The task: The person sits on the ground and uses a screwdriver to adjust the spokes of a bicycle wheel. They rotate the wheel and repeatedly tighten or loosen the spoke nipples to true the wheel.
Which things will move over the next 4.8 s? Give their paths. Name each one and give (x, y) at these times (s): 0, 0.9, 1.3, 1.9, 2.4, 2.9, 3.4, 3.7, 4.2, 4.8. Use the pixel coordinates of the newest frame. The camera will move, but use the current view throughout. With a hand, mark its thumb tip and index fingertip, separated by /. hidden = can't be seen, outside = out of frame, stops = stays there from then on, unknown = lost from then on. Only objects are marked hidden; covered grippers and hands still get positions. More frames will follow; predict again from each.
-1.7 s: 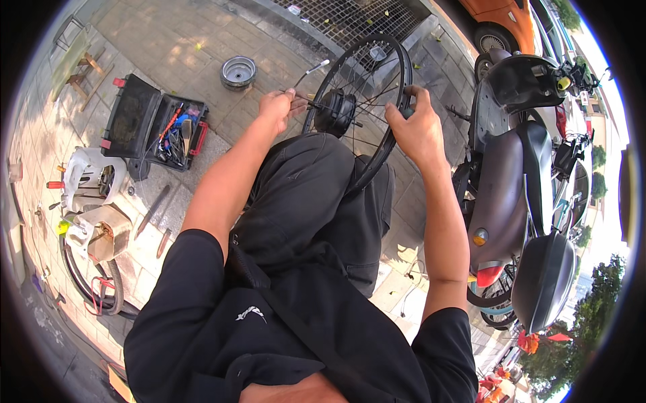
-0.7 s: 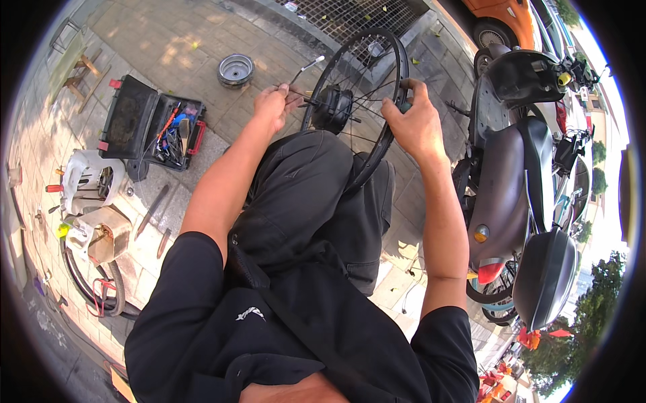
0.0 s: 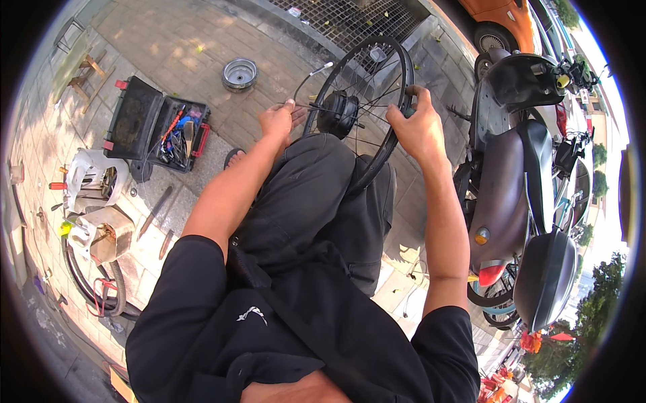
black spoked bicycle wheel with hub motor: (357, 112) (351, 109) (352, 110) (353, 97) (354, 104) (365, 116) (365, 112) (357, 111) (356, 106) (356, 105)
green-handled screwdriver: (408, 112) (400, 106) (401, 107) (411, 123) (419, 136) (426, 143) (423, 138) (424, 131) (420, 128) (409, 143)
thin metal wheel spoke: (301, 106) (300, 110) (297, 102) (359, 108) (364, 102) (367, 91) (371, 83) (376, 93) (373, 92) hidden
left hand: (290, 100)/(294, 104) (288, 104)/(290, 108) (275, 91)/(278, 96) (336, 103)/(341, 97) (350, 94)/(355, 91) (343, 89)/(346, 95) (356, 91)/(358, 98) (373, 93)/(368, 101) (371, 81)/(362, 86) (366, 91)/(363, 97)
right hand: (391, 106)/(412, 90) (382, 103)/(402, 84) (385, 103)/(404, 83) (382, 74)/(407, 66) (389, 83)/(397, 93) (400, 90)/(408, 102) (395, 84)/(403, 99) (392, 81)/(403, 96) (386, 77)/(397, 91) (395, 88)/(387, 104)

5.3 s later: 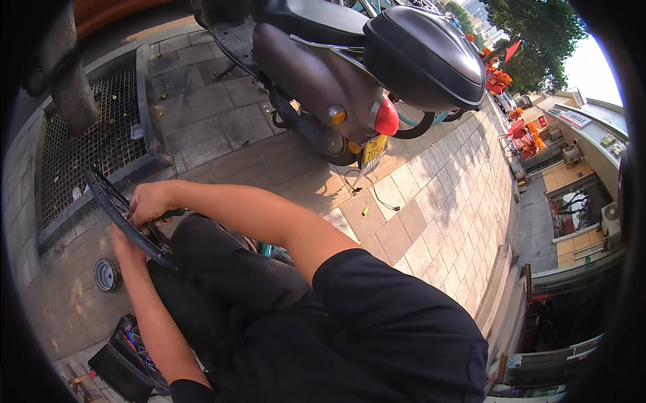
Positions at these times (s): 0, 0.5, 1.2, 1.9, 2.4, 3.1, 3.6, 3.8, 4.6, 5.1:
black spoked bicycle wheel with hub motor: (129, 220) (133, 214) (144, 221) (137, 219) (135, 219) (142, 217) stops
green-handled screwdriver: (174, 214) (167, 207) (186, 198) (178, 196) (173, 201) (194, 202) (201, 195) (200, 197) (190, 208) (193, 196)
thin metal wheel spoke: hidden hidden (153, 193) (138, 196) (135, 201) (149, 201) (158, 209) (160, 211) (151, 213) (150, 216)
left hand: (122, 212)/(130, 213) (125, 215)/(136, 209) (140, 196)/(147, 205) (128, 196)/(138, 202) (121, 195)/(130, 196) (139, 197)/(149, 203) (153, 220)/(143, 213) (156, 216)/(148, 213) (156, 215)/(147, 220) (124, 224)/(130, 219)
right hand: (134, 229)/(137, 230) (142, 233)/(149, 232) (153, 195)/(160, 205) (139, 188)/(146, 195) (128, 201)/(136, 204) (149, 192)/(154, 201) (171, 207)/(174, 210) (170, 213)/(176, 213) (152, 211)/(159, 215) (160, 211)/(170, 210)

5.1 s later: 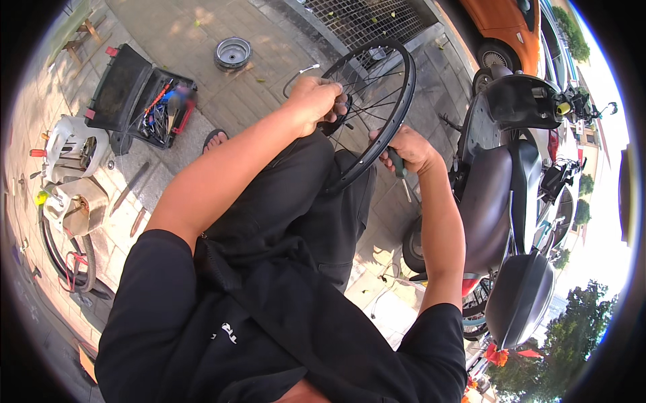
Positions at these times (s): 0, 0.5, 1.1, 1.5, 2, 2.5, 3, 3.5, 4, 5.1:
black spoked bicycle wheel with hub motor: (359, 111) (355, 109) (356, 109) (354, 108) (353, 106) (333, 92) (337, 80) (328, 74) (332, 73) (357, 101)
green-handled screwdriver: (399, 170) (401, 168) (391, 176) (402, 173) (396, 177) (388, 159) (351, 184) (312, 165) (314, 163) (401, 143)
thin metal wheel spoke: (360, 120) (358, 130) (355, 134) (357, 133) (349, 118) (340, 101) (329, 82) (320, 62) (327, 63) hidden
left hand: (342, 88)/(343, 92) (354, 115)/(358, 127) (354, 114)/(358, 126) (359, 122)/(362, 131) (356, 116)/(362, 126) (336, 89)/(343, 96) (328, 82)/(337, 93) (318, 51)/(321, 70) (326, 53)/(336, 72) (372, 110)/(373, 121)
right hand: (372, 134)/(374, 144) (364, 148)/(368, 154) (363, 136)/(365, 147) (375, 132)/(377, 146) (376, 128)/(373, 137) (377, 128)/(370, 130) (327, 168)/(327, 166) (285, 167)/(284, 167) (288, 166)/(289, 165) (391, 131)/(394, 125)

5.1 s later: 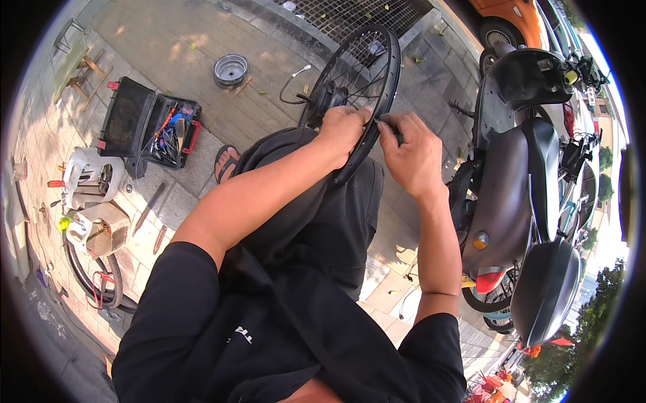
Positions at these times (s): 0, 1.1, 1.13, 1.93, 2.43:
green-handled screwdriver: (398, 138) (398, 139) (397, 141) (453, 159) (439, 129)
left hand: (368, 108)/(370, 119) (366, 110)/(370, 116) (366, 109)/(370, 114) (363, 130)/(361, 117) (352, 128)/(355, 118)
right hand: (385, 126)/(388, 121) (380, 133)/(392, 113) (381, 134)/(393, 116) (440, 148)/(447, 124) (473, 128)/(489, 130)

